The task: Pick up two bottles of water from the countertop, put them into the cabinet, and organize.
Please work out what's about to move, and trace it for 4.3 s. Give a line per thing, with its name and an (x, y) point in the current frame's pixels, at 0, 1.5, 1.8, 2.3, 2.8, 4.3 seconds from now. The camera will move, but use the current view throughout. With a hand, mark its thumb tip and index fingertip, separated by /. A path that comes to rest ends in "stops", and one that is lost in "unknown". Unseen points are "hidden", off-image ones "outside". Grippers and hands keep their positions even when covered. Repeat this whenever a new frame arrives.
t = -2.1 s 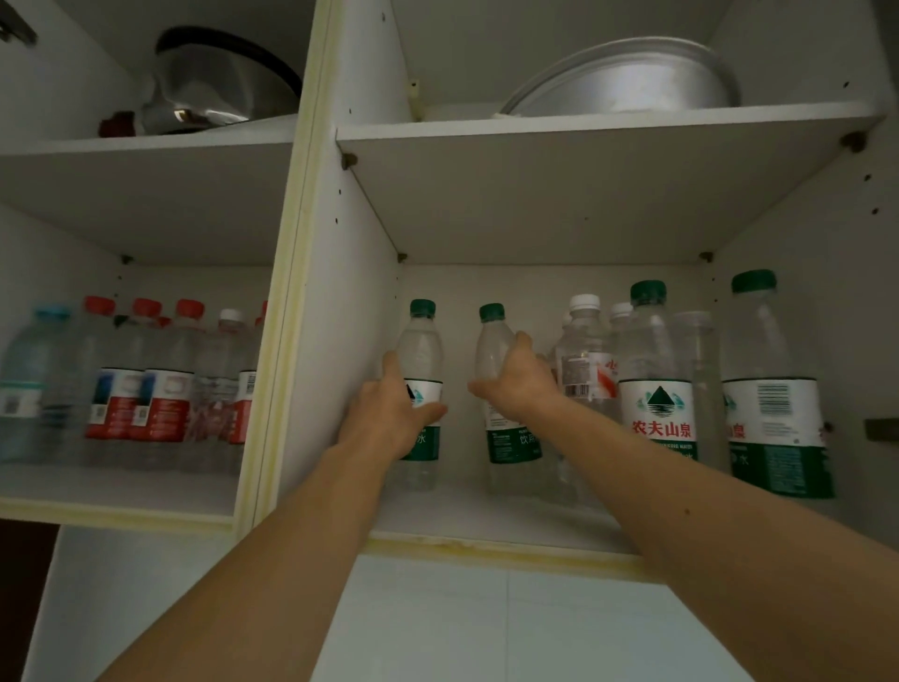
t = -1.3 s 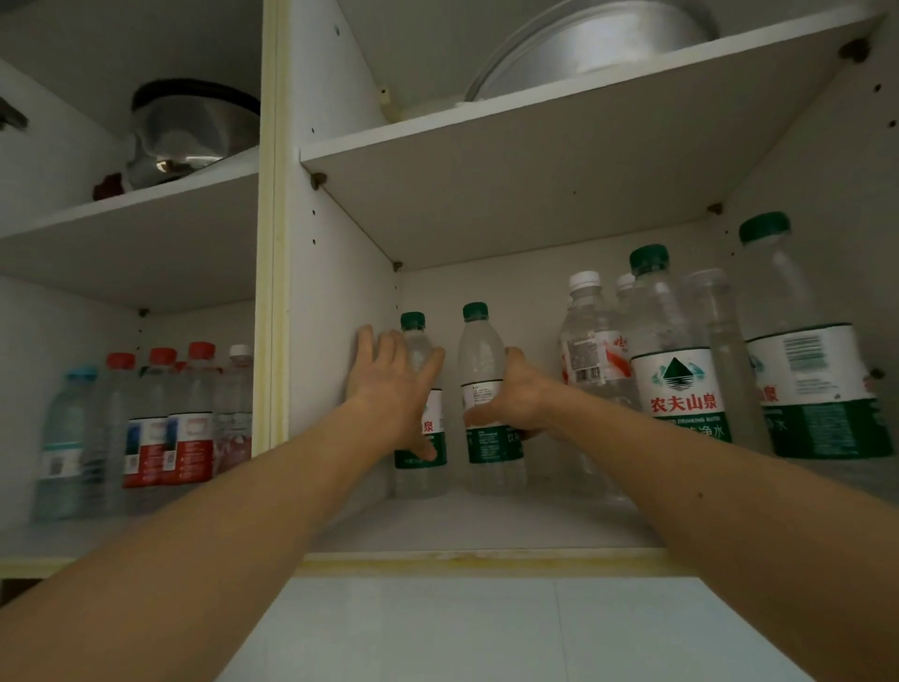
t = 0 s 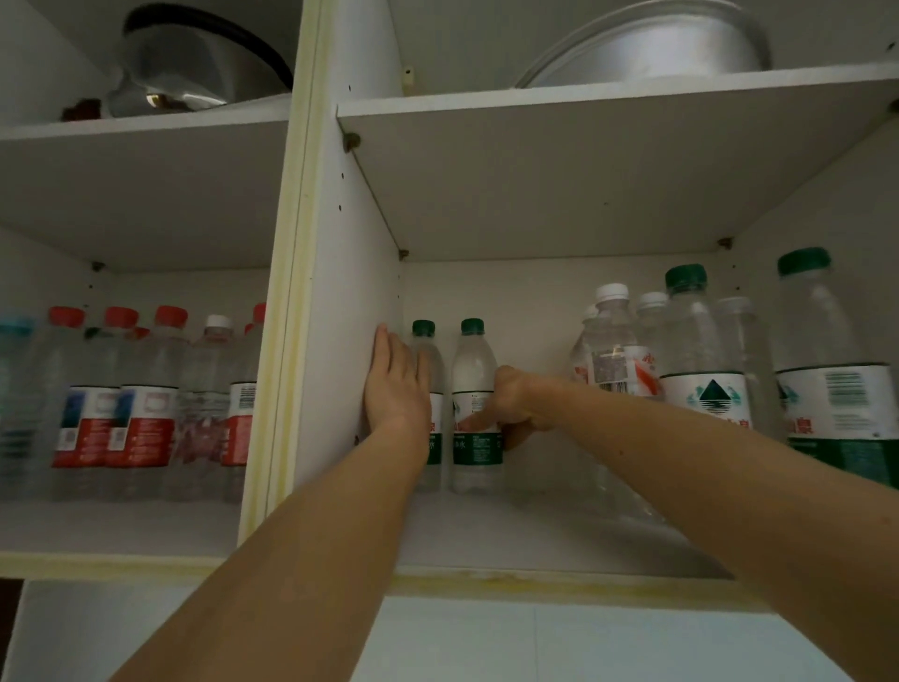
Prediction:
white-capped bottle with red label: (621, 391) (621, 391) (621, 403) (588, 399) (516, 401) (512, 410)
white-capped bottle with red label: (583, 368) hidden hidden hidden (600, 400) (562, 408)
left hand: (408, 436)/(419, 342) (617, 337)/(566, 313) (656, 393)/(584, 341) (613, 412)/(571, 361) (553, 427)/(506, 304) (538, 436)/(518, 334)
right hand: (458, 430)/(481, 403) (683, 336)/(683, 281) (661, 389)/(707, 308) (647, 409)/(704, 300) (572, 353)/(575, 267) (561, 378)/(539, 337)

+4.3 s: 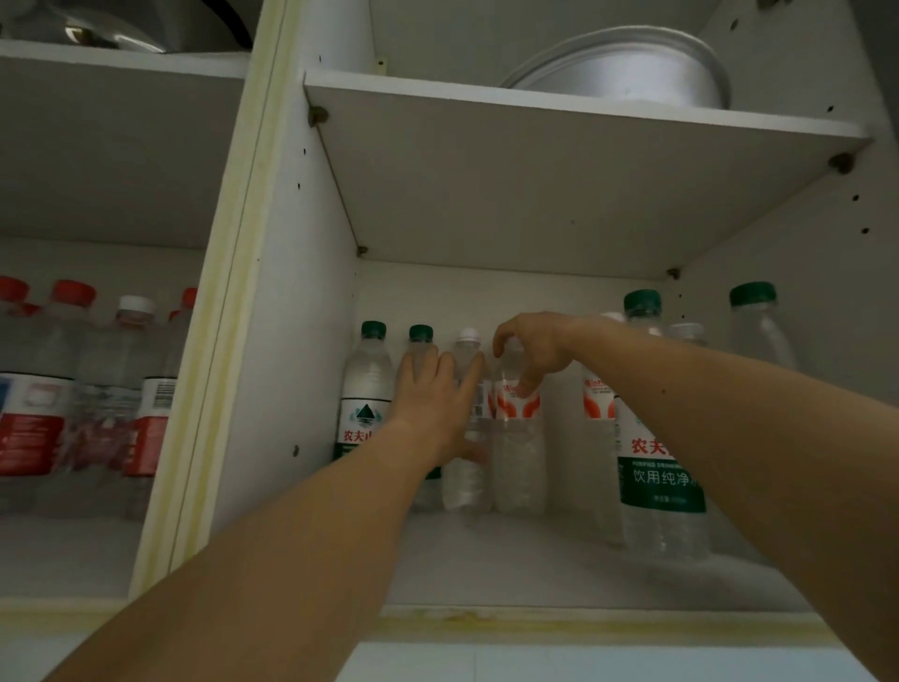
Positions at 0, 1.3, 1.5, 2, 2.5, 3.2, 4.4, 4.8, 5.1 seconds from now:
white-capped bottle with red label: (468, 422) (474, 400) stops
white-capped bottle with red label: (517, 422) (530, 407) stops
green-capped water bottle: (657, 433) (657, 433) (655, 421) (529, 412) (400, 407) (385, 405) stops
green-capped water bottle: (803, 418) (803, 418) (802, 421) (680, 415) (521, 412) (479, 407) stops
white-capped bottle with red label: (601, 415) (601, 415) (601, 415) (601, 415) (601, 415) (601, 415) (598, 423) (567, 425) (566, 426)
clear unlabeled bottle: (692, 359) (692, 359) (692, 359) (692, 359) (692, 359) (692, 359) (684, 434) (645, 434) (628, 436)
left hand: (492, 451)/(478, 344) (700, 379)/(601, 309) (716, 428)/(617, 335) (565, 424)/(515, 327) (442, 422)/(401, 329) (475, 398)/(435, 268) (625, 447)/(617, 353) (596, 442)/(587, 363) (589, 438)/(585, 359)
right hand: (518, 392)/(497, 348) (719, 322)/(751, 253) (729, 414)/(773, 349) (638, 437)/(658, 379) (498, 431)/(518, 374) (534, 387)/(537, 392) (658, 449)/(660, 411) (638, 449)/(641, 415) (626, 454)/(625, 432)

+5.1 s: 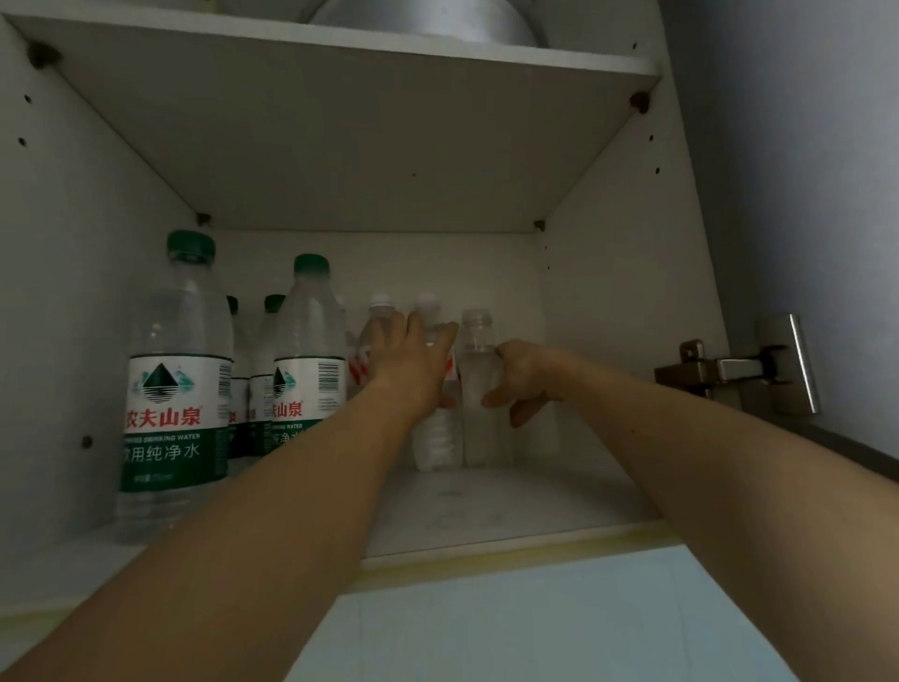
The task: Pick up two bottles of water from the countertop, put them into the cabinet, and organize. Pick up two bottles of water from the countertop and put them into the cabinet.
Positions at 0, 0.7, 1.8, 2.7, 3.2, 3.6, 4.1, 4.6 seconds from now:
green-capped water bottle: (309, 375) (309, 375) (312, 377) (545, 370) (535, 372) (530, 375) (525, 376) (517, 373)
left hand: (455, 395)/(449, 317) (446, 423)/(449, 321) (247, 372)/(261, 396) (277, 386)/(288, 402) (290, 399)/(293, 391) (295, 394)/(293, 392) (302, 398)/(285, 387) (276, 422)/(272, 404)
right hand: (482, 406)/(490, 385) (483, 404)/(508, 399) (293, 404)/(321, 373) (524, 397)/(553, 381) (523, 418)/(556, 362) (545, 434)/(511, 326) (537, 434)/(509, 332) (447, 405)/(459, 354)

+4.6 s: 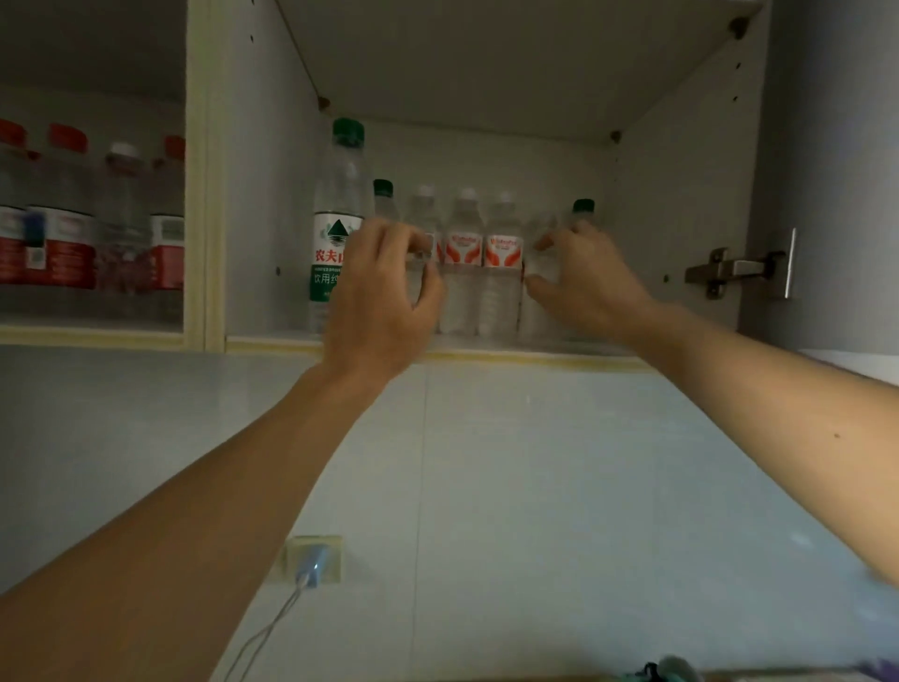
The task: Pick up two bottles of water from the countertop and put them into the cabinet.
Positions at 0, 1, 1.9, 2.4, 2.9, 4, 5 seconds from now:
green-capped bottle with yellow neck ring: hidden outside outside outside outside outside (217, 111)
green-capped water bottle: hidden outside outside outside outside outside (521, 166)
left hand: (435, 262)/(427, 253) outside outside outside outside outside (416, 205)/(387, 177)
right hand: (528, 277)/(540, 242) outside outside outside outside outside (507, 248)/(560, 220)

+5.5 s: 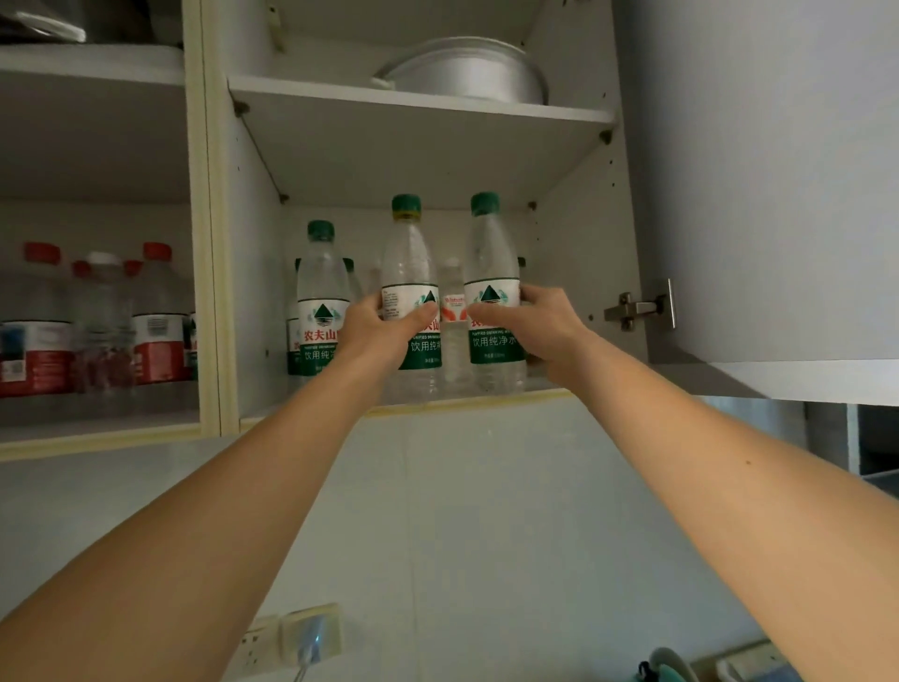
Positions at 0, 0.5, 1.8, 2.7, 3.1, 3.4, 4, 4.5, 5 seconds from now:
left hand: (434, 303)/(412, 295) (434, 310)/(408, 308) outside outside outside outside outside outside outside
right hand: (468, 312)/(482, 304) (460, 316)/(472, 314) outside outside outside outside outside outside outside

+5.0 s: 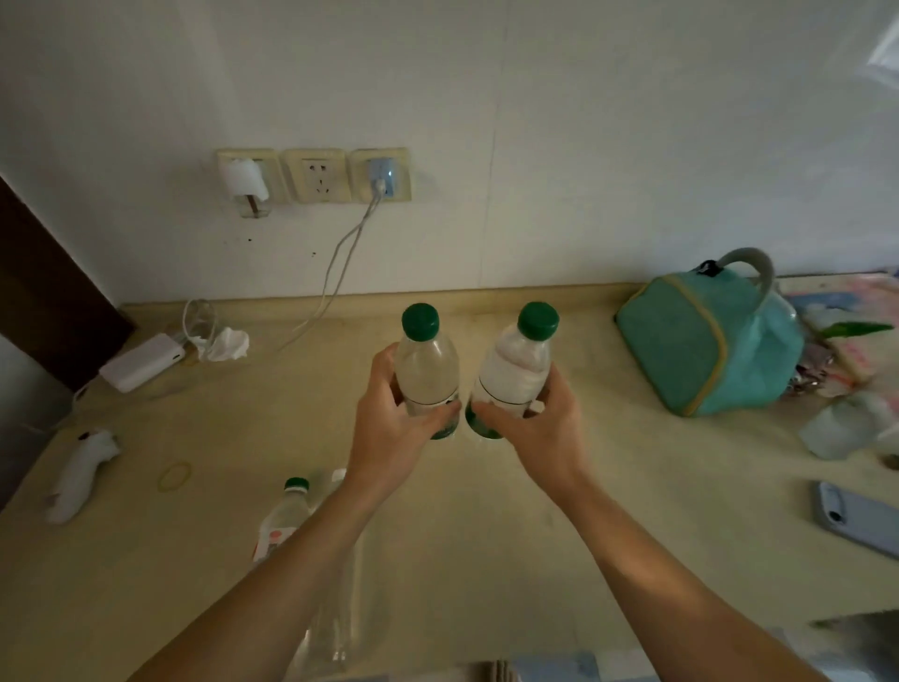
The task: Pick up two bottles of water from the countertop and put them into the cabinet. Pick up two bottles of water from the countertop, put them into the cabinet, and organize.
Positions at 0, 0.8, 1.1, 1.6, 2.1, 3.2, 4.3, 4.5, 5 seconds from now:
green-capped water bottle: (427, 373) hidden hidden hidden outside hidden hidden hidden hidden
green-capped bottle with red and white label: (282, 537) (282, 537) (282, 537) (282, 537) (282, 537) (282, 537) (282, 537) (282, 537) (261, 580)
white-capped unlabeled bottle: (337, 591) (337, 591) (337, 591) (337, 591) (337, 591) (337, 591) (337, 591) (337, 591) (328, 568)

